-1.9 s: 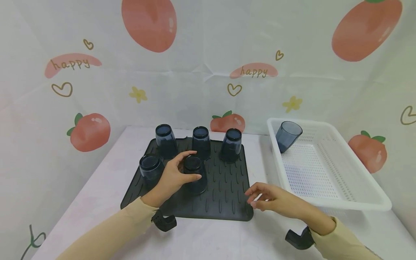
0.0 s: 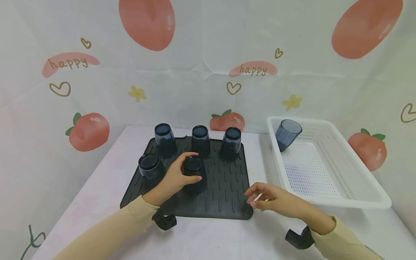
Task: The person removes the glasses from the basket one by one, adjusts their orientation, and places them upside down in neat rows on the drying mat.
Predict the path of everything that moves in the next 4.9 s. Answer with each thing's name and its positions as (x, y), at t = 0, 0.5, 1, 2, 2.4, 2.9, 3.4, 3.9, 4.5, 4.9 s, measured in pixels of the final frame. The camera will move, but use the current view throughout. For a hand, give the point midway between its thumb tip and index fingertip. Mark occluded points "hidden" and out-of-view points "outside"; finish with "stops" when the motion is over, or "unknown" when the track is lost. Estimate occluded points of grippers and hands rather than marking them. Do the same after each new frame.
left hand: (197, 167) (197, 166) (197, 165) (196, 164) (196, 161) (188, 149) (204, 167) (221, 200) (222, 217) (220, 217)

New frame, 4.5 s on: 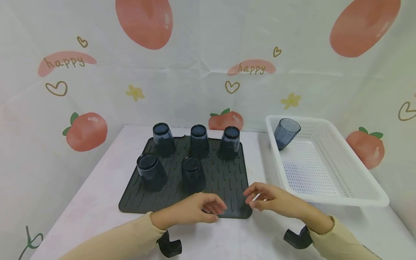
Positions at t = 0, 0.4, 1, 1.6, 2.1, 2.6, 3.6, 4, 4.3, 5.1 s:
dark blue translucent glass: (285, 134) (285, 134) (285, 134) (285, 134) (285, 134) (285, 134) (287, 133) (288, 135) (292, 137) (297, 128)
right hand: (247, 202) (247, 195) (263, 142) (293, 106) (294, 112) (289, 121) (289, 126) (291, 127) (293, 127) (301, 117)

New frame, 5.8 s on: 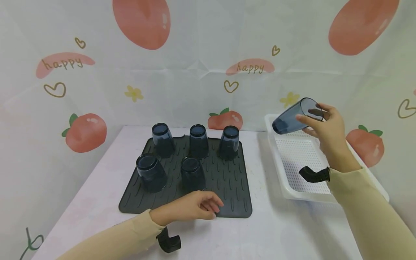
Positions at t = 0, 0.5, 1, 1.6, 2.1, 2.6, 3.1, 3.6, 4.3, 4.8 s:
dark blue translucent glass: (297, 117) (289, 117) (273, 126) (260, 144) (249, 159) (246, 170) (243, 173) (241, 174) stops
left hand: (217, 215) (217, 215) (217, 215) (217, 215) (218, 214) (218, 214) (220, 187) (220, 176) (223, 177) (223, 179)
right hand: (309, 109) (303, 113) (290, 123) (276, 140) (266, 156) (262, 168) (260, 170) stops

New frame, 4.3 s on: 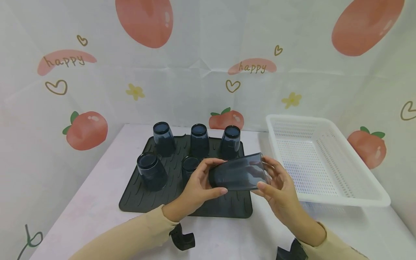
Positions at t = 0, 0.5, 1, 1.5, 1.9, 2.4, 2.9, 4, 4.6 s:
dark blue translucent glass: (239, 173) (240, 175) (237, 174) (234, 176) (231, 174) (229, 170) (232, 169) (233, 171) (231, 173)
left hand: (224, 177) (224, 178) (221, 177) (218, 177) (215, 175) (212, 171) (215, 169) (221, 167) (226, 169)
right hand: (257, 171) (259, 172) (255, 174) (264, 161) (262, 171) (254, 200) (250, 215) (250, 221) (250, 221)

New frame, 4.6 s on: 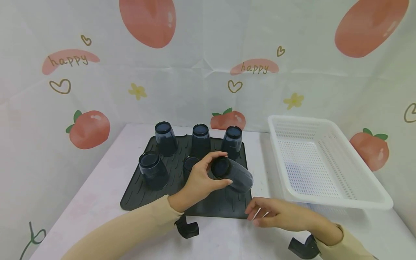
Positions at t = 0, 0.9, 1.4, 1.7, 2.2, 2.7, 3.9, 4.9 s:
left hand: (227, 169) (232, 167) (234, 163) (235, 162) (236, 165) stops

